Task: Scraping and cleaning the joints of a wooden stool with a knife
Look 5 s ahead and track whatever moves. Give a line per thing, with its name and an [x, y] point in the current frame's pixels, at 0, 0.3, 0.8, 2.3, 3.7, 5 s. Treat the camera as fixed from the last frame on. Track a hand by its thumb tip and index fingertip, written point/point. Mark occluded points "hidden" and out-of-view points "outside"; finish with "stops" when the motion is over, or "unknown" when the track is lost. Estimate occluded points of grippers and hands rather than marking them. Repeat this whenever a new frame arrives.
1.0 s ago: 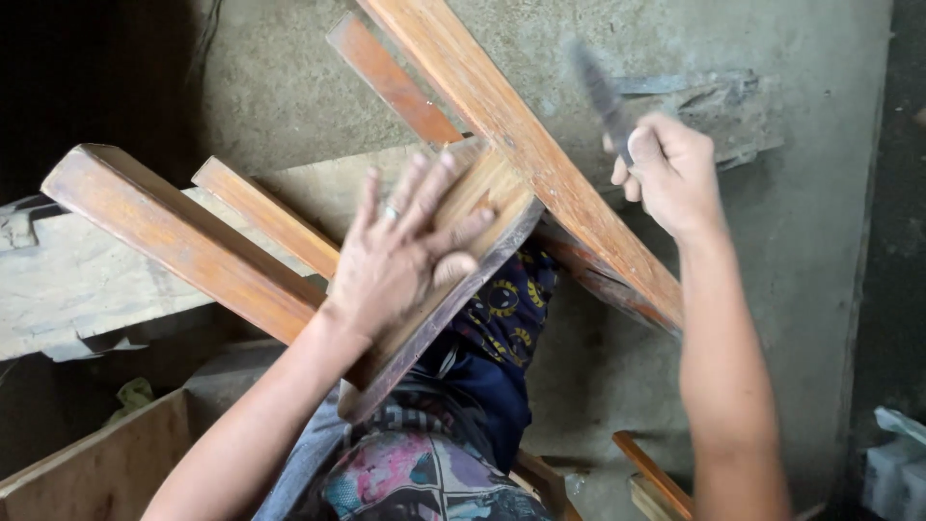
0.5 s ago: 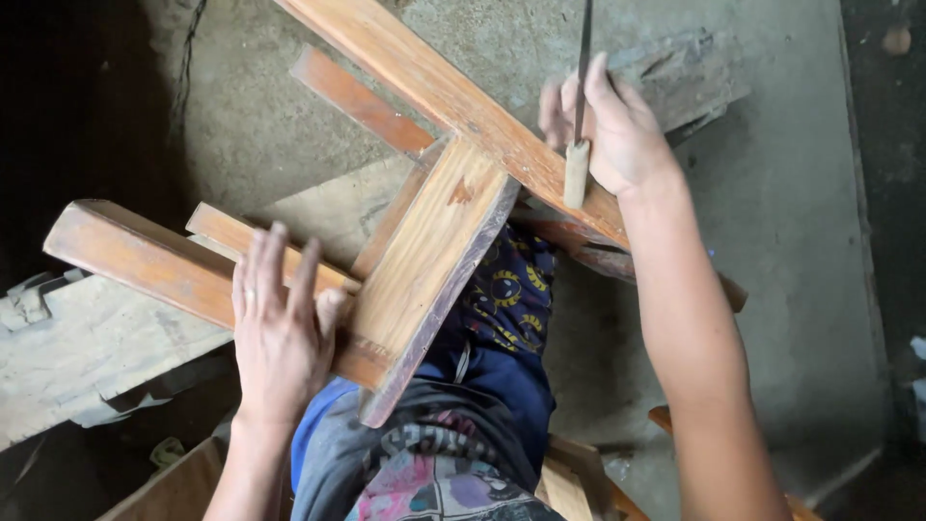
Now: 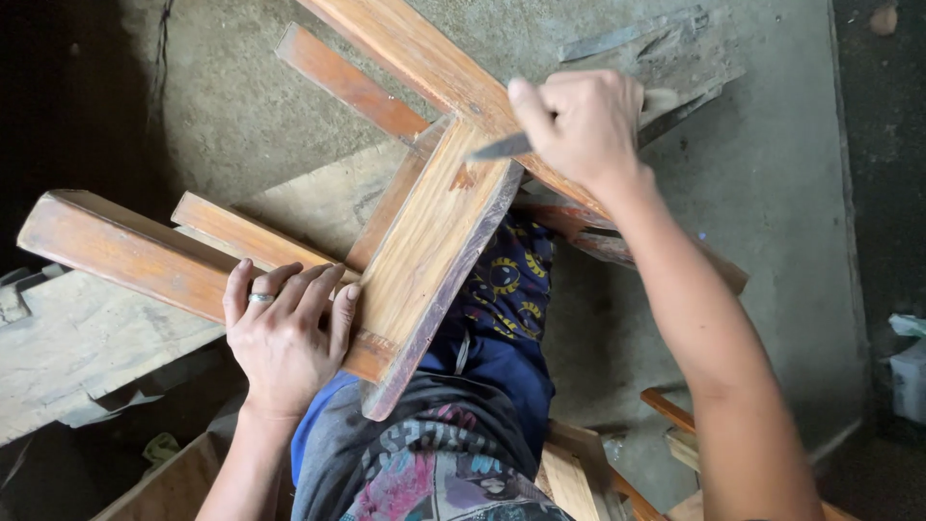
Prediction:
knife with pale wooden handle: [576, 123] [564, 130] [564, 141] [563, 127] [564, 117] [566, 133]
left hand: [350, 281]/[342, 273] [351, 279]/[345, 280] [357, 273]/[356, 279] [360, 273]/[362, 283] [397, 288]/[367, 302] [398, 284]/[370, 301]
right hand: [520, 76]/[552, 136] [526, 88]/[548, 135] [531, 112]/[546, 149] [528, 90]/[542, 134] [518, 90]/[537, 132] [514, 108]/[531, 151]

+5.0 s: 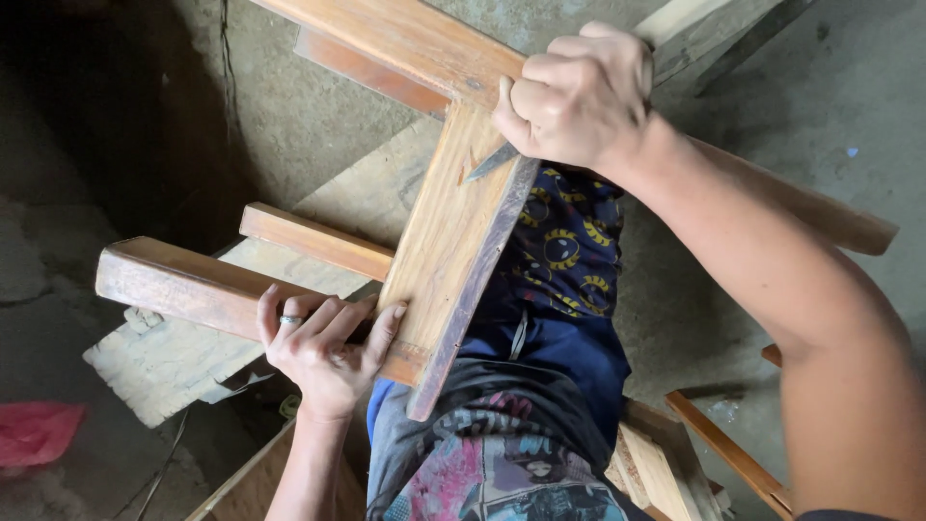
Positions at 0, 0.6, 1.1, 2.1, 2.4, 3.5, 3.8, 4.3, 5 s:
wooden stool: [444, 239] [428, 255] [415, 255] [421, 252] [418, 251] [422, 237] [423, 241] [425, 235] [440, 234]
knife with pale wooden handle: [586, 87] [606, 61] [593, 63] [577, 75] [578, 89] [583, 60] [589, 75] [596, 55] [597, 25]
left hand: [400, 297]/[378, 315] [384, 305]/[363, 318] [356, 305]/[356, 328] [359, 305]/[360, 327] [359, 301]/[361, 319] [360, 299]/[358, 323] [361, 300]/[360, 322] [376, 293]/[362, 319] [386, 290]/[368, 318]
right hand: [514, 70]/[546, 117] [520, 57]/[552, 104] [516, 54]/[556, 98] [508, 55]/[552, 98] [502, 69]/[544, 110] [503, 58]/[548, 94] [512, 67]/[551, 95] [517, 38]/[551, 89] [507, 33]/[546, 82]

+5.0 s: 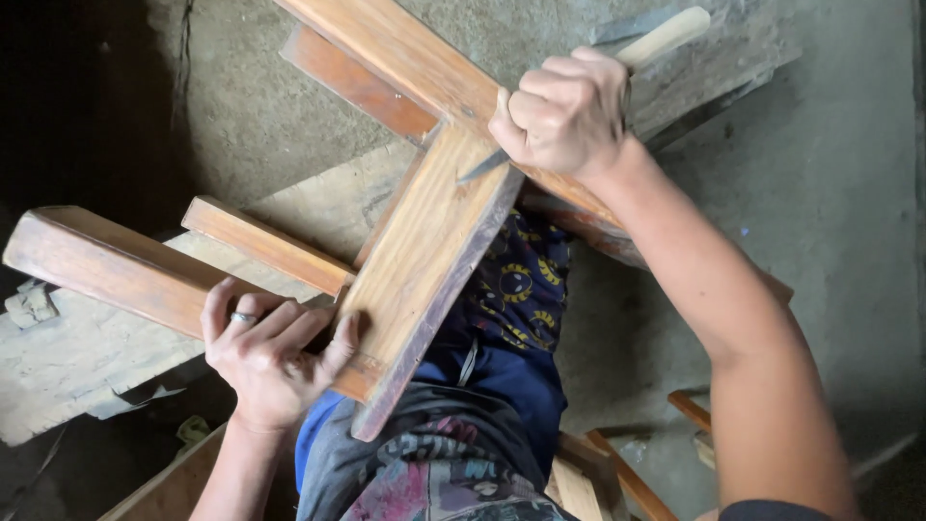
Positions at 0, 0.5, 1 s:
left hand: [360, 307]/[334, 334] [382, 320]/[347, 336] [382, 315]/[351, 336]

